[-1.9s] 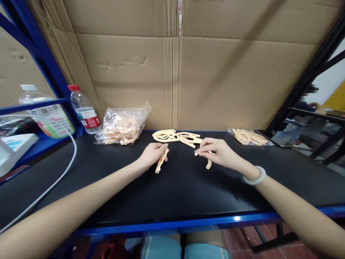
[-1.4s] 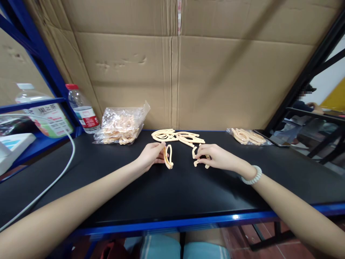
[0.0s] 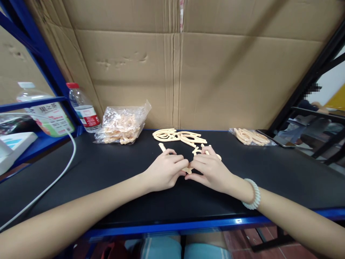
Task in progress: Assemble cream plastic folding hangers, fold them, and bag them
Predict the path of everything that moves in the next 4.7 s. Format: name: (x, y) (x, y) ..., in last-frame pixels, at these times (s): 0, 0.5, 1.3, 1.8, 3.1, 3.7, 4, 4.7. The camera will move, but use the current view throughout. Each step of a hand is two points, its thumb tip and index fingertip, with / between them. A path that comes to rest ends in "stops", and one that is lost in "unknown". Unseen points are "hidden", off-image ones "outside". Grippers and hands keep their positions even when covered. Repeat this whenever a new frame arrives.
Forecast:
cream plastic hanger arm: (171, 160) (169, 153) (175, 152) (171, 147) stops
cream plastic hanger hook: (190, 167) (192, 161) (187, 151) stops
small cream hanger extension piece: (196, 150) (196, 150) (196, 150) (197, 156) (217, 157) stops
left hand: (184, 169)/(183, 173) (181, 165)/(182, 172) (176, 166)/(178, 167) (179, 167)/(182, 169) (177, 167)/(181, 169) (178, 163)/(180, 167) (177, 164)/(179, 167) (175, 166)/(176, 168)
right hand: (185, 177)/(192, 173) (188, 164)/(190, 167) (215, 163)/(209, 150) (195, 166)/(193, 161) (213, 166)/(207, 157) (205, 160)/(204, 161) (205, 143)/(200, 138) (200, 130)/(201, 127)

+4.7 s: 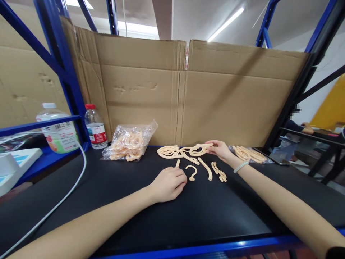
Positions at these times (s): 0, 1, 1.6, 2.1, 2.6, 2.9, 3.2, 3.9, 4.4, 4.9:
cream plastic folding hanger: (198, 150) (181, 167) (194, 182) (183, 193) (183, 200) (185, 201) (180, 190) (186, 190) (185, 185) (187, 177)
small cream hanger extension piece: hidden (203, 171) (215, 155) (211, 159) (212, 171) (221, 177) (221, 152) (221, 160) (222, 167) (222, 167)
cream plastic hanger arm: hidden hidden hidden hidden hidden hidden hidden (193, 189) (193, 172) (209, 163)
left hand: (184, 183)/(185, 186) (176, 156)/(176, 158) (197, 184)/(191, 189) (199, 176)/(195, 182) (196, 181)/(190, 194) (200, 183)/(193, 197) (195, 177)/(198, 182) (192, 173)/(194, 172) (182, 161)/(191, 168) (189, 164)/(189, 173)
right hand: (205, 148)/(205, 144) (207, 165)/(207, 168) (200, 170)/(203, 167) (196, 173)/(195, 173) (199, 175)/(199, 185) (201, 175)/(200, 186) (216, 162)/(213, 161) (209, 162)/(205, 157) (188, 207)/(192, 202) (191, 184)/(195, 186)

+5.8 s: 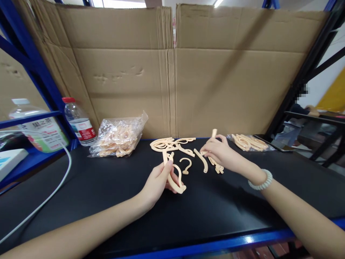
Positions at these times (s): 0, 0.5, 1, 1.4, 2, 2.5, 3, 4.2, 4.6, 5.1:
cream plastic folding hanger: (173, 176) (173, 174) (178, 175) (176, 167) (179, 168) (175, 174) (168, 189) (163, 192) (173, 182) (176, 176)
cream plastic hanger arm: (212, 142) (201, 158) (204, 158) (207, 158) stops
small cream hanger extension piece: hidden hidden hidden hidden (181, 171) (198, 171) (204, 188) (211, 157) (213, 162) (212, 153)
cream plastic hanger hook: hidden hidden hidden hidden (188, 190) (181, 198) (169, 196) (174, 191) (183, 177) (186, 168)
left hand: (175, 158)/(174, 173) (175, 158)/(174, 174) (185, 172)/(181, 170) (181, 166)/(180, 165) (179, 167)/(179, 161) (175, 169)/(178, 160) (177, 175)/(176, 178) (175, 160)/(173, 169) (170, 160)/(170, 165) (172, 160)/(170, 161)
right hand: (203, 152)/(202, 155) (202, 170)/(198, 174) (193, 169)/(182, 169) (186, 180)/(186, 182) (192, 159)/(187, 156) (189, 164)/(186, 154) (184, 174)/(185, 183) (209, 150)/(205, 154) (218, 167)/(212, 164) (206, 159)/(201, 152)

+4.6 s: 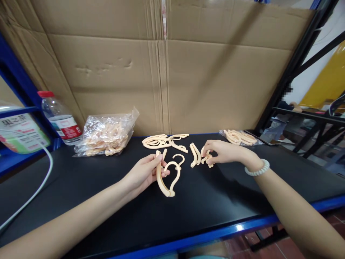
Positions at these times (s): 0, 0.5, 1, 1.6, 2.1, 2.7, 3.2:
cream plastic folding hanger: (165, 178) (168, 173) (163, 175) (162, 171) (156, 163) (159, 163) (161, 159)
small cream hanger extension piece: (205, 158) (204, 149) (202, 149) (202, 149) (202, 149) (202, 149) hidden
cream plastic hanger hook: (175, 173) (178, 164) (179, 164) (184, 159) (181, 170) (178, 167) (179, 160)
left hand: (162, 157)/(162, 162) (163, 157)/(162, 158) (162, 153)/(157, 145) (177, 178)/(172, 182) (173, 177)/(173, 184) (157, 173)/(163, 175) (168, 174)/(168, 173)
right hand: (210, 162)/(204, 159) (198, 155)/(193, 148) (174, 189)/(179, 184) (176, 180)/(181, 180) (177, 174)/(182, 179) (176, 172)/(174, 170) (181, 160)/(178, 157)

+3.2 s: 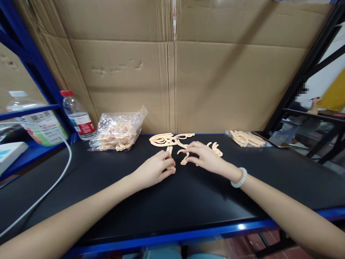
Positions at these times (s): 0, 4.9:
left hand: (174, 170)/(174, 170) (166, 159)/(172, 157)
right hand: (187, 158)/(184, 154) (175, 247)/outside

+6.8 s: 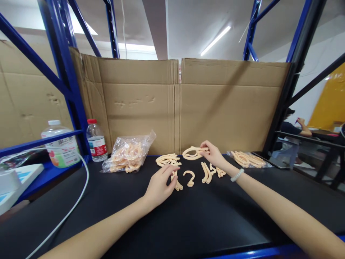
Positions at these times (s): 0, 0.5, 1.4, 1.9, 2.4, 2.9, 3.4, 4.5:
cream plastic folding hanger: (194, 153) (196, 182) (191, 177) (192, 185) (191, 191) (185, 204) (183, 206) (175, 185)
small cream hanger extension piece: hidden hidden (210, 158) (213, 171) (213, 176) (211, 180) (216, 198) (220, 167)
left hand: (175, 176)/(180, 170) (191, 187)/(191, 185) (183, 178)/(185, 176) (193, 191)/(195, 182) (193, 188)/(197, 189) (193, 189)/(189, 203) (193, 190)/(188, 203) (180, 171)/(188, 176)
right hand: (200, 152)/(200, 150) (201, 176)/(198, 166) (207, 162)/(208, 164) (200, 176)/(199, 177) (197, 185)/(196, 182) (198, 185)/(196, 188) (200, 191)/(196, 199) (220, 167)/(215, 158)

